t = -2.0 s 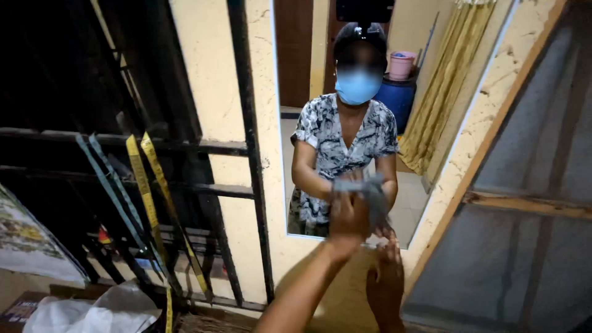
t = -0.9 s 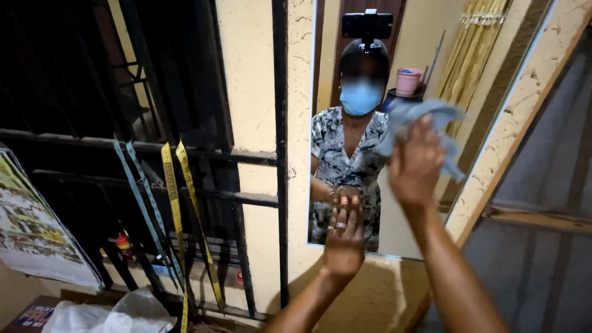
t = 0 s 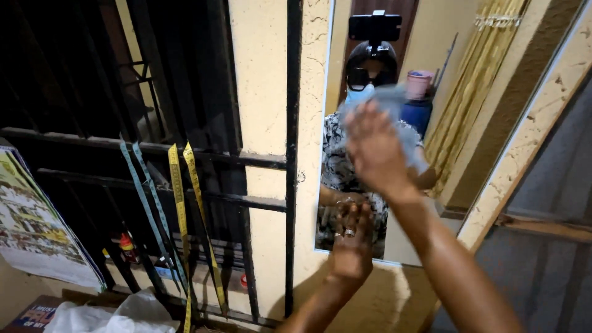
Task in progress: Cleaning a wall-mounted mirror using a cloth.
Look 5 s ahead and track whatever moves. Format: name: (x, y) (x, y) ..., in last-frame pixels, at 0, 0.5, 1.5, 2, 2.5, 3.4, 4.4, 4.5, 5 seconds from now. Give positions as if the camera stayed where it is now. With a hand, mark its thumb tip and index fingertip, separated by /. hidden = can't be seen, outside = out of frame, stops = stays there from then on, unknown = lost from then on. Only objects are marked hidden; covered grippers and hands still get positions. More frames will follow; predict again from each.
blue-grey cleaning cloth: (384, 113) (469, 68) (498, 88) (429, 167) (491, 81) (445, 186) (357, 243) (346, 244) (414, 248)
left hand: (364, 242)/(368, 212) (370, 242)/(367, 210) (376, 148)/(396, 110) (377, 148)/(394, 110) (380, 149)/(399, 111) (379, 150)/(399, 113) (385, 147)/(402, 114) stops
right hand: (355, 141)/(348, 123) (437, 97)/(443, 60) (462, 114)/(481, 80) (411, 194)/(417, 171) (470, 114)/(478, 82) (435, 210)/(437, 196) (356, 256)/(359, 258) (344, 255)/(346, 255) (414, 252)/(422, 247)

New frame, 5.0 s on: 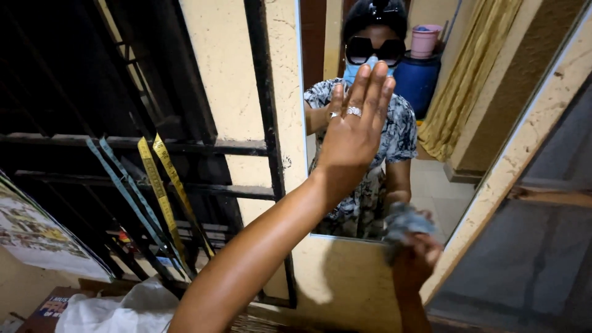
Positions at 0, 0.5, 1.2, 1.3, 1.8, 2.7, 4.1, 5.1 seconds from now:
blue-grey cleaning cloth: (407, 227) (341, 219) (368, 198) (351, 212) (470, 156) (449, 74) (503, 28) outside
left hand: (371, 121)/(385, 77) (376, 120)/(389, 76) (373, 121)/(384, 77) (372, 120)/(386, 76) (376, 121)/(390, 73) (377, 122)/(398, 76) (378, 116)/(397, 72) (381, 116)/(401, 71)
right hand: (407, 231)/(416, 225) (367, 233)/(368, 234) (347, 213)/(344, 214) (344, 217)/(342, 217) (448, 169)/(476, 151) (424, 108)/(436, 68) (484, 80)/(495, 15) outside

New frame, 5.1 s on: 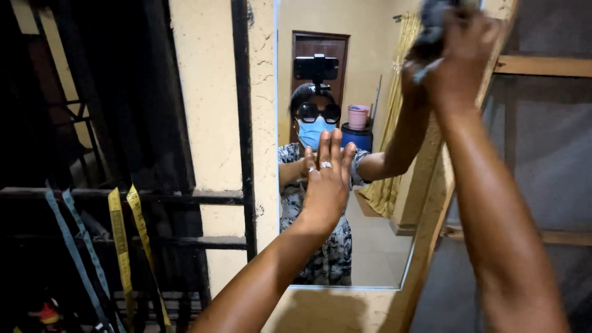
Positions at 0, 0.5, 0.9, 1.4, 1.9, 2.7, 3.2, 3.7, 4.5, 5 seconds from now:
blue-grey cleaning cloth: (437, 28) (428, 42) (408, 34) (410, 41) (309, 82) (296, 36) (293, 63) (291, 69) (394, 63) (346, 72)
left hand: (339, 172)/(350, 141) (339, 172)/(349, 143) (339, 171)/(349, 141) (340, 173)/(348, 143) (341, 177)/(339, 156) (336, 174)/(331, 149) (335, 174)/(340, 146) (337, 175)/(333, 154) (341, 173)/(348, 144) (343, 177)/(346, 150)
right hand: (445, 56)/(440, 23) (451, 52)/(460, 24) (427, 42)/(436, 3) (420, 63)/(422, 30) (316, 97)/(301, 79) (297, 57)/(284, 38) (305, 80)/(294, 71) (293, 98)/(287, 81) (413, 73)/(417, 44) (356, 82)/(363, 54)

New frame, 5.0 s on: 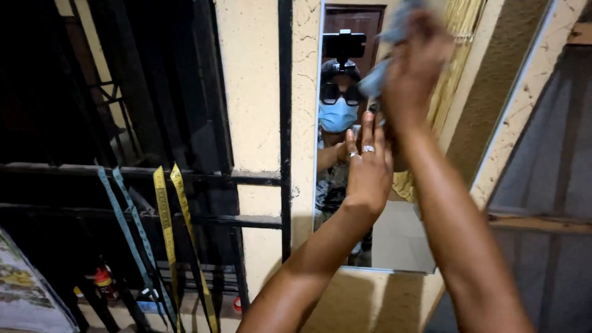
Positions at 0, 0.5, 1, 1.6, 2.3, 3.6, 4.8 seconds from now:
blue-grey cleaning cloth: (393, 42) (461, 73) (451, 67) (378, 113) (367, 101) (341, 147) (329, 159)
left hand: (383, 159)/(388, 129) (382, 156)/(391, 126) (378, 207)/(381, 182) (374, 214)/(375, 191) (369, 216)/(370, 194) (365, 220)/(361, 203) (365, 215)/(366, 197)
right hand: (403, 53)/(416, 19) (472, 83)/(483, 48) (460, 74)/(480, 45) (384, 129)/(385, 104) (364, 117)/(358, 85) (343, 171)/(331, 139) (331, 189)/(315, 158)

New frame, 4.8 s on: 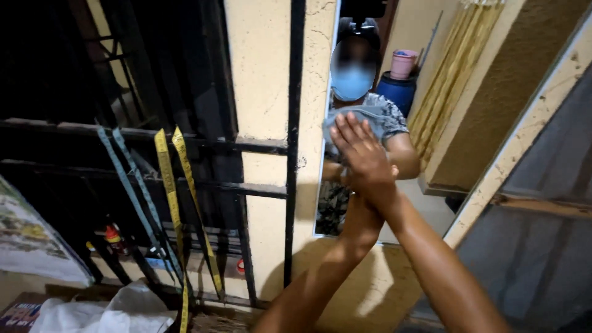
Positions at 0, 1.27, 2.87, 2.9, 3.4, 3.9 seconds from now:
blue-grey cleaning cloth: (352, 125) (385, 131) (380, 123) (378, 133) (472, 121) (360, 193)
left hand: (383, 186)/(386, 168) (376, 204)/(367, 183) (357, 241)/(346, 224) (357, 237)/(345, 220) (352, 236)/(338, 209) (355, 246)/(338, 224)
right hand: (351, 157)/(336, 123) (388, 162)/(366, 133) (375, 152)/(367, 121) (372, 163)/(364, 132) (451, 146)/(462, 112) (358, 221)/(343, 199)

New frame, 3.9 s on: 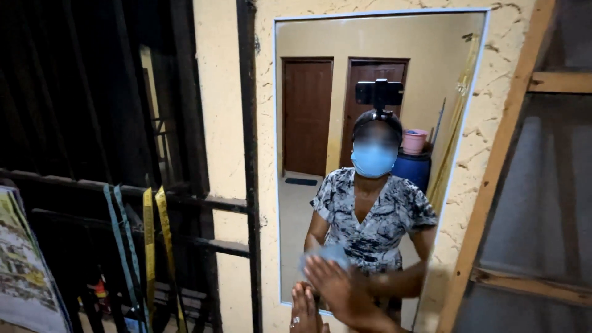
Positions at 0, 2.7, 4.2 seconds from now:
blue-grey cleaning cloth: (326, 260) (330, 248) (336, 287)
left hand: (326, 318)/(307, 291) (317, 328)/(303, 299) (311, 298)/(307, 271)
right hand: (322, 288)/(308, 264) (321, 284)/(313, 273) (334, 309)/(322, 286)

